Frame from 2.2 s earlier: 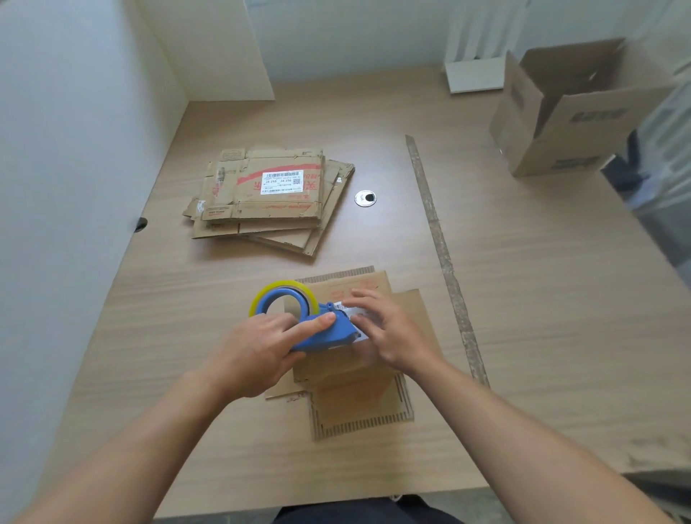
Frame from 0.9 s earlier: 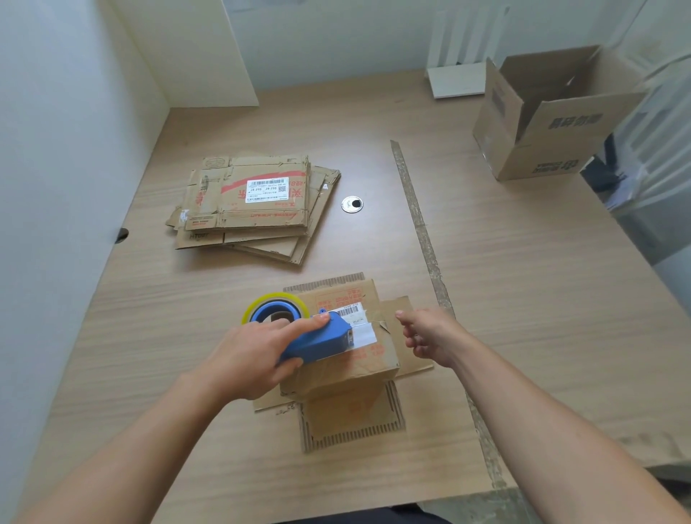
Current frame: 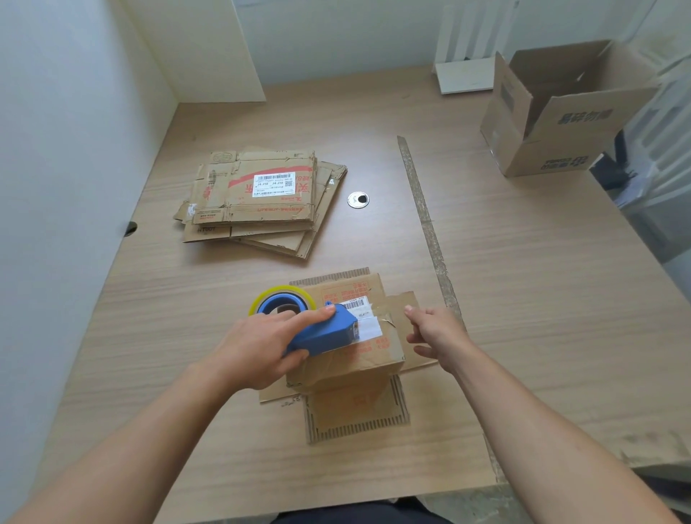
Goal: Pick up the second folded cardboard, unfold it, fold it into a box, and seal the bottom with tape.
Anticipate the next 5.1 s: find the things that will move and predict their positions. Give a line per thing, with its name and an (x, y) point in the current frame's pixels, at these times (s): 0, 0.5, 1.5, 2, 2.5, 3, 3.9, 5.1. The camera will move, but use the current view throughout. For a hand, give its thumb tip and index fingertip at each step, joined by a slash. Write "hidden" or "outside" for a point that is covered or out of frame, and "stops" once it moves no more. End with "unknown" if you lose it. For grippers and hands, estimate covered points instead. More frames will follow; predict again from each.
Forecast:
blue tape dispenser with yellow roll: (306, 323) (306, 322) (242, 328) (192, 341) (230, 351) (260, 367) (241, 333) (239, 321)
small cardboard box with white label: (345, 345) (346, 344) (342, 340) (332, 339) (329, 340) (337, 333) (357, 314) (350, 315)
left hand: (309, 341)/(325, 298) (309, 342)/(326, 298) (251, 323)/(280, 290) (204, 337)/(232, 325) (245, 343)/(261, 331) (278, 346)/(282, 337) (244, 333)/(232, 284) (249, 349)/(258, 308)
right hand: (406, 308)/(411, 321) (391, 318)/(402, 328) (377, 301)/(383, 299) (378, 302)/(371, 308) (379, 302)/(387, 281) (312, 338)/(322, 294) (322, 341)/(320, 304) (341, 337)/(323, 302)

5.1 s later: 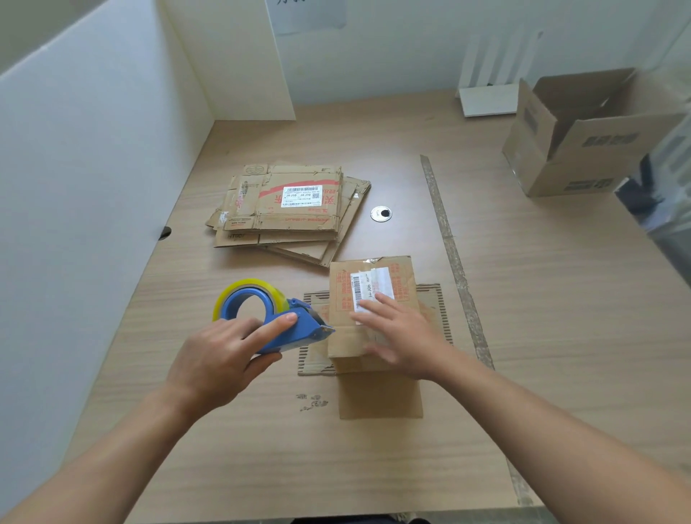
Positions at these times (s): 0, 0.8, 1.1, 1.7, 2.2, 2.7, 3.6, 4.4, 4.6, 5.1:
blue tape dispenser with yellow roll: (272, 319) (323, 330) (296, 347) (291, 349) (291, 345) (292, 344) (292, 352) (257, 358) (278, 347) (294, 344)
small cardboard box with white label: (374, 322) (377, 319) (378, 317) (378, 317) (378, 317) (378, 317) (365, 314) (361, 310) (362, 306) (366, 303)
left hand: (279, 347)/(290, 307) (317, 359)/(334, 306) (297, 353)/(328, 306) (313, 340)/(326, 325) (318, 339)/(327, 326) (319, 339)/(328, 326) (316, 348)/(328, 326) (279, 345)/(290, 326) (297, 334)/(305, 311) (308, 325)/(306, 305)
right hand: (364, 343)/(348, 308) (366, 306)/(363, 313) (448, 317)/(442, 326) (432, 341)/(438, 351) (425, 342)/(428, 349) (415, 347)/(425, 355) (373, 346)/(356, 318) (370, 345)/(353, 315) (368, 340)/(351, 313) (341, 341)/(348, 314)

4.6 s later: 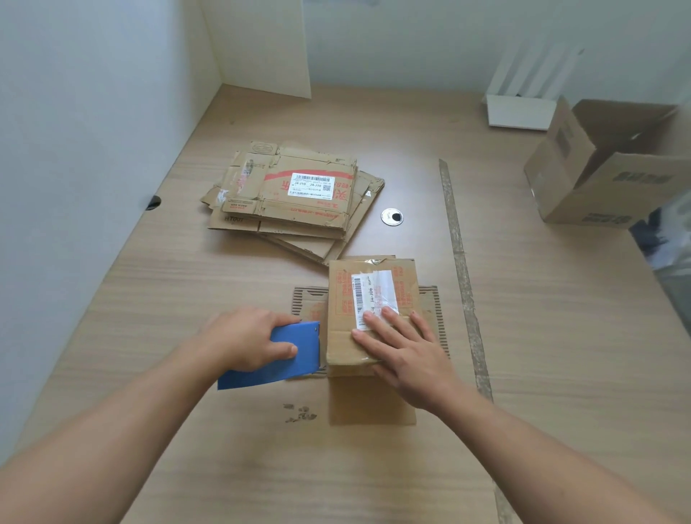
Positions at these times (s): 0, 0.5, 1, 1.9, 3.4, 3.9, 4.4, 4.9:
blue tape dispenser with yellow roll: (271, 355) (290, 355) (295, 353) (266, 340) (266, 342) (273, 349) (308, 346) (305, 365)
small cardboard box with white label: (371, 325) (376, 323) (378, 322) (381, 322) (372, 345) (371, 344) (375, 347) (381, 349)
left hand: (295, 345)/(305, 318) (308, 336)/(307, 312) (312, 332)/(309, 310) (277, 319)/(270, 286) (267, 335)/(266, 290) (280, 374)/(296, 319) (311, 383)/(334, 337) (307, 374)/(332, 319)
right hand: (370, 359)/(355, 327) (343, 359)/(351, 326) (337, 362)/(350, 326) (332, 346)/(343, 320) (361, 389)/(345, 343) (385, 375)/(360, 342) (358, 346)/(354, 305) (425, 333)/(430, 349)

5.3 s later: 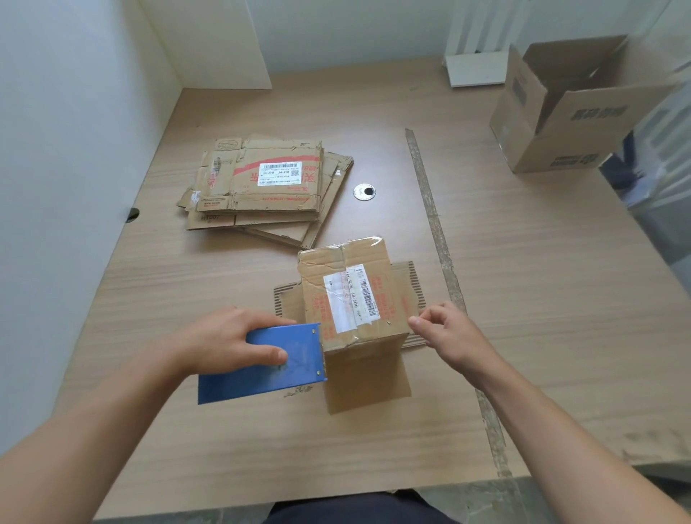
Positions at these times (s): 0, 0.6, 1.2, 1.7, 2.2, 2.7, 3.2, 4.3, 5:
blue tape dispenser with yellow roll: (262, 363) (267, 358) (270, 355) (270, 356) (270, 356) (274, 354) (273, 355) (224, 369) (268, 358)
left hand: (285, 354)/(304, 328) (296, 347)/(304, 339) (299, 344)/(306, 337) (297, 345)/(308, 335) (298, 344)/(308, 334) (302, 343)/(314, 330) (299, 343)/(313, 328) (250, 357)/(264, 346) (295, 338)/(286, 335)
right hand: (407, 318)/(420, 334) (405, 327)/(402, 343) (412, 328)/(409, 340) (415, 328)/(414, 342) (412, 334)/(419, 341) (403, 321)/(412, 332) (363, 340)/(350, 312) (339, 343)/(328, 310) (334, 341)/(322, 303)

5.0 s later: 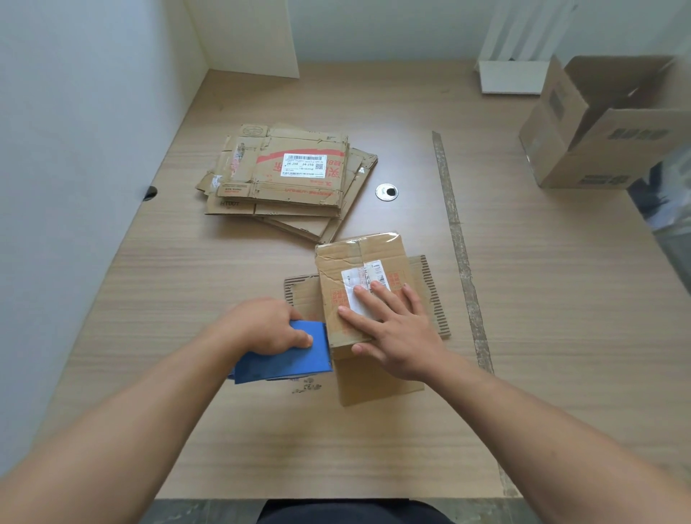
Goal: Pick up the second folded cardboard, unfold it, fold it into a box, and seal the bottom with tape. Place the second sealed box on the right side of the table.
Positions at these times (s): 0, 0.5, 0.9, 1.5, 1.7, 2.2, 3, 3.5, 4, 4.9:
blue tape dispenser with yellow roll: (282, 353) (288, 359) (291, 361) (226, 330) (229, 324) (230, 330) stops
small cardboard box with white label: (367, 305) (369, 308) (372, 313) (369, 300) (365, 292) (365, 284) (371, 268) (371, 268) (370, 262) (382, 262)
left hand: (311, 336)/(301, 331) (314, 332)/(297, 328) (313, 334)/(301, 330) (241, 343)/(226, 298) (248, 333)/(233, 294) (350, 323)/(319, 279) (333, 300)/(320, 267) (339, 299)/(321, 276) (345, 293)/(329, 265) (346, 285)/(332, 267)
right hand: (351, 342)/(341, 302) (343, 339)/(340, 303) (348, 338)/(341, 304) (349, 331)/(370, 277) (347, 323)/(366, 270) (370, 319)/(386, 258) (390, 296)/(403, 252) (395, 287)/(412, 259) (385, 281)/(413, 250) (397, 288)/(419, 246)

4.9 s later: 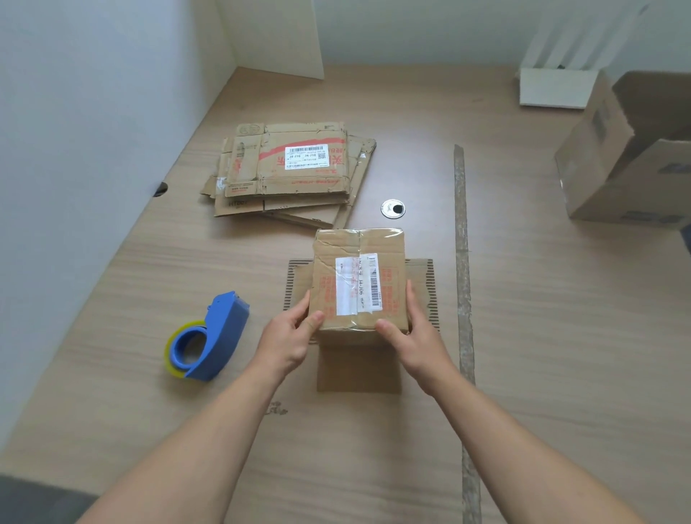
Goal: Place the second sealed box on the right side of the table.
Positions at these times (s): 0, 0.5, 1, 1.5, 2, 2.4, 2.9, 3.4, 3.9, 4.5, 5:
small cardboard box with white label: (360, 294) (358, 294) (358, 293) (357, 338) (347, 351) (347, 352) (349, 351) (345, 345) (341, 334) (337, 342) (334, 302)
left hand: (321, 312)/(312, 289) (324, 308)/(320, 286) (339, 307)/(325, 291) (310, 335)/(308, 309) (350, 286)/(350, 275) (353, 285)/(355, 283) (341, 295)/(337, 272) (318, 363)/(285, 325) (307, 322)/(295, 291) (292, 313)/(299, 307) (265, 271)/(275, 263)
right hand: (374, 322)/(408, 278) (380, 320)/(404, 283) (382, 319)/(404, 285) (395, 291)/(415, 260) (375, 290)/(372, 287) (368, 287)/(363, 277) (367, 283)/(364, 279) (392, 284)/(396, 297) (382, 308)/(387, 296) (380, 307)/(391, 291) (408, 257)/(385, 269)

